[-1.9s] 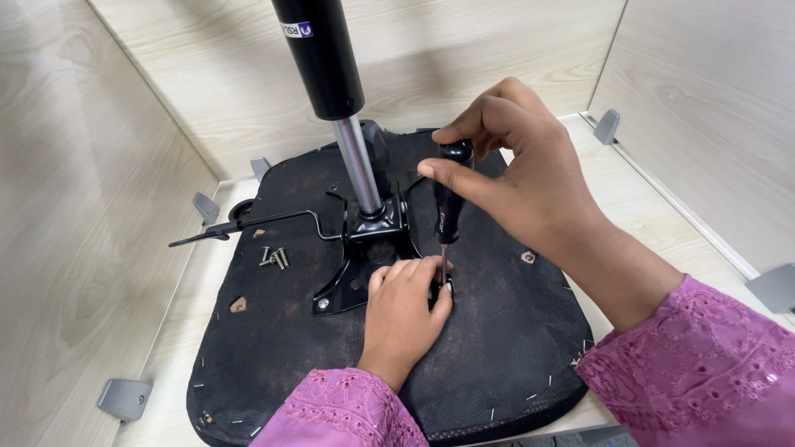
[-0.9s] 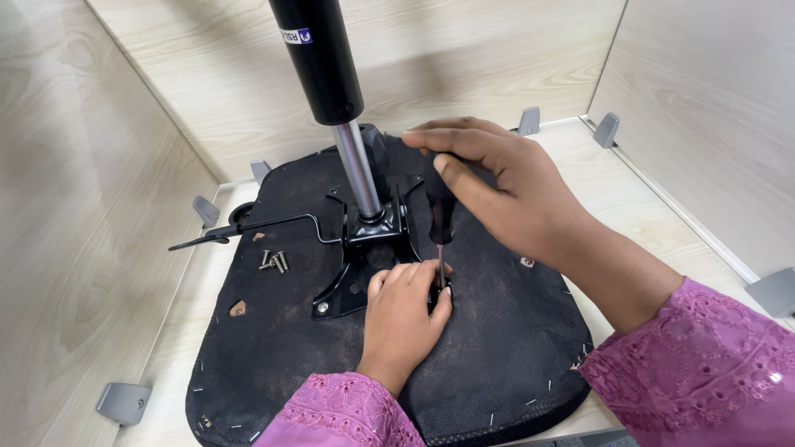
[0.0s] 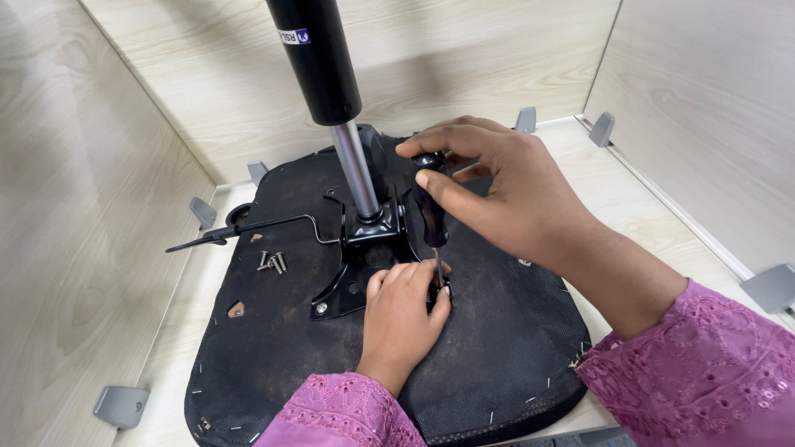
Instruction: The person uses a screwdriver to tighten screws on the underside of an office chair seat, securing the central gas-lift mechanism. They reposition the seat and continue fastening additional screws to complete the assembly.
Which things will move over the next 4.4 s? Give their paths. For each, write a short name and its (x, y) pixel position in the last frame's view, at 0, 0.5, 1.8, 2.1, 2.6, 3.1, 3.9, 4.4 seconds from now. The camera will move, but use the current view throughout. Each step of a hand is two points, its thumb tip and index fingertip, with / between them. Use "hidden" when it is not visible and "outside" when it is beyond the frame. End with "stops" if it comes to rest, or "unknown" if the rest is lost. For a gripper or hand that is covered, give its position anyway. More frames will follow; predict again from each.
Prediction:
left hand: (446, 290)/(442, 272) (445, 289)/(441, 270) (445, 290)/(443, 272) (445, 290)/(443, 274) (443, 280)/(439, 278) (452, 284)/(444, 272) (448, 274)/(441, 252) (441, 275)/(432, 248)
right hand: (425, 182)/(407, 154) (421, 187)/(436, 152) (419, 179)/(437, 158) (438, 164)/(418, 146) (445, 169)/(429, 148) (456, 156)/(445, 151) (429, 183)/(436, 151) (436, 173)/(442, 150)

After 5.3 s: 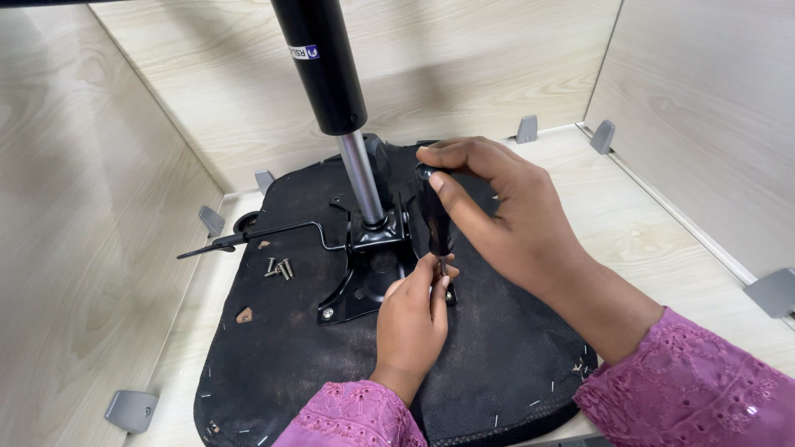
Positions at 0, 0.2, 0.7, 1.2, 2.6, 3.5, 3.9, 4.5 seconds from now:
black-handled screwdriver: (439, 232) (443, 237) (447, 236) (443, 236) (448, 235) stops
right hand: (437, 183)/(427, 156) (427, 195)/(427, 169) (430, 195)/(435, 170) (432, 200)/(428, 165) (443, 180)/(433, 160) (449, 189)/(429, 151) (461, 174)/(455, 156) (470, 178)/(446, 163)

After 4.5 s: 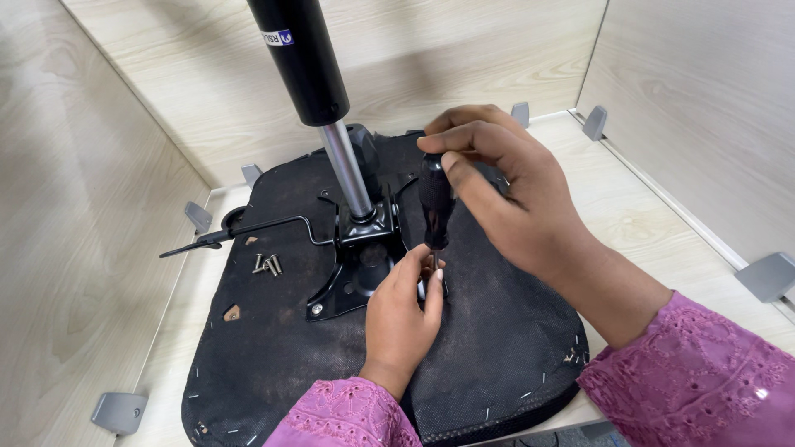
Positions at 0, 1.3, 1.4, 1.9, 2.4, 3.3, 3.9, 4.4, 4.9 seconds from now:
right hand: (455, 166)/(430, 150) (448, 165)/(441, 160) (440, 171)/(434, 158) (445, 162)/(439, 146) (440, 168)/(432, 160) (426, 167)/(441, 153) (450, 151)/(434, 135) (423, 169)/(434, 148) (442, 162)/(447, 133)

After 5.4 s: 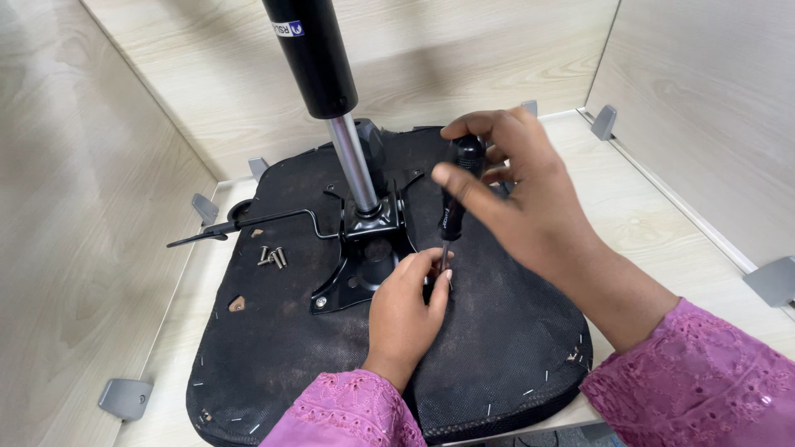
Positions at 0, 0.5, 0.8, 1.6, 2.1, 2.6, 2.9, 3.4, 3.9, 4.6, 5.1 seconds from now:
black-handled screwdriver: (452, 217) (480, 189) (432, 231) (369, 210) (388, 206) (351, 150) stops
left hand: (446, 275)/(444, 259) (418, 284)/(417, 255) (300, 259)/(298, 251) (290, 253)/(294, 244) (293, 253)/(308, 239) (314, 219)/(321, 236) (309, 210)/(320, 225) (302, 220)/(312, 223) (304, 219)/(309, 219) (307, 223)/(313, 221) (289, 199)/(297, 178)
right hand: (444, 179)/(453, 135) (510, 155)/(566, 126) (438, 204)/(423, 189) (411, 238)/(418, 206) (432, 225)/(420, 203) (407, 243)/(416, 198) (375, 236)/(418, 195) (373, 238)/(402, 193) (366, 228)/(398, 198) (379, 227)/(399, 201) (440, 221)/(437, 191)

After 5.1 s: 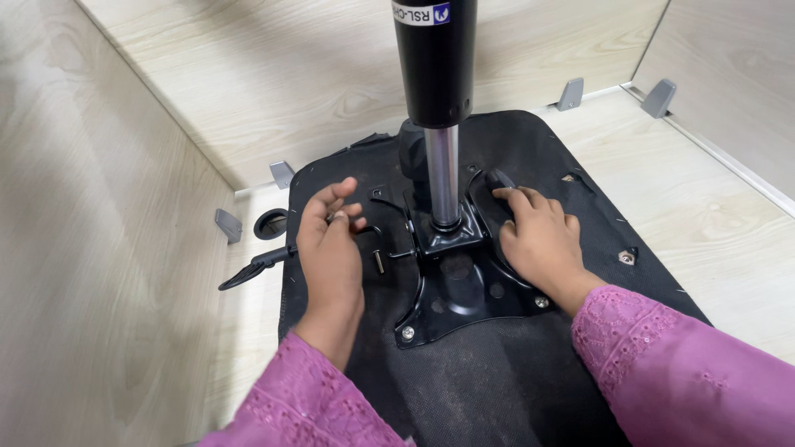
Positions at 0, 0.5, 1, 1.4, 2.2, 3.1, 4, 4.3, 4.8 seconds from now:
black-handled screwdriver: (503, 186) (503, 186) (503, 186) (503, 186) (503, 186) (503, 186) (503, 186) (503, 186) (497, 206)
silver screw: (332, 217) (348, 182) (366, 183) (361, 189) (366, 185) (376, 187) (360, 185) hidden hidden
left hand: (341, 214)/(348, 188) (361, 180)/(366, 172) (365, 182)/(357, 169) (364, 193)/(361, 178) (370, 189)/(379, 179) (388, 191)/(381, 183) (358, 170)/(366, 167) (344, 152)/(349, 152) (372, 261)/(373, 252)
right hand: (510, 227)/(501, 192) (444, 243)/(454, 190) (450, 231)/(454, 190) (442, 236)/(457, 193) (431, 225)/(441, 203) (432, 225)/(441, 201) (434, 217)/(446, 202) (460, 216)/(454, 188) (503, 224)/(508, 191)

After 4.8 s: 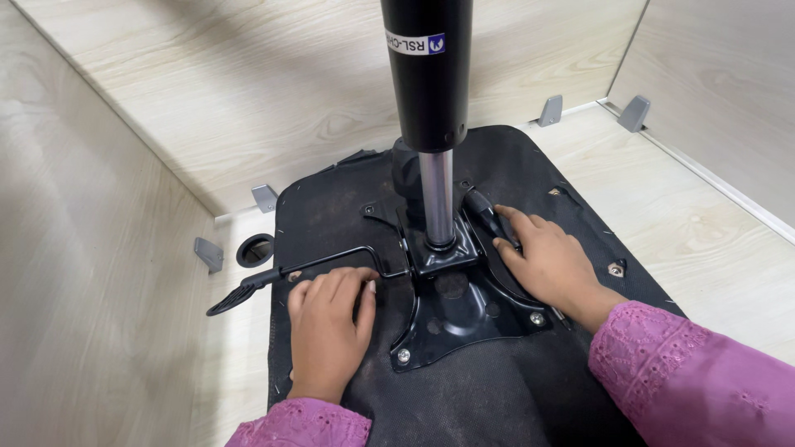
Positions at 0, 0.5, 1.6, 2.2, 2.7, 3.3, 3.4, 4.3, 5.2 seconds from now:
black-handled screwdriver: (501, 233) (518, 258) (423, 365) (382, 375) (382, 357) (508, 310) (516, 322) (488, 340) (307, 315)
left hand: (371, 287)/(371, 277) (344, 305)/(349, 297) (347, 292)/(330, 314) (357, 289)/(374, 319) (357, 279)/(375, 294) (407, 342)/(382, 284) (396, 322)/(375, 277) (346, 265)/(375, 282) (317, 231)/(317, 252)
right hand: (499, 243)/(503, 209) (529, 260)/(502, 247) (435, 352)/(414, 338) (397, 358)/(370, 319) (407, 369)/(388, 300) (520, 308)/(492, 261) (525, 309)/(498, 263) (496, 322)/(480, 283) (455, 322)/(495, 246)

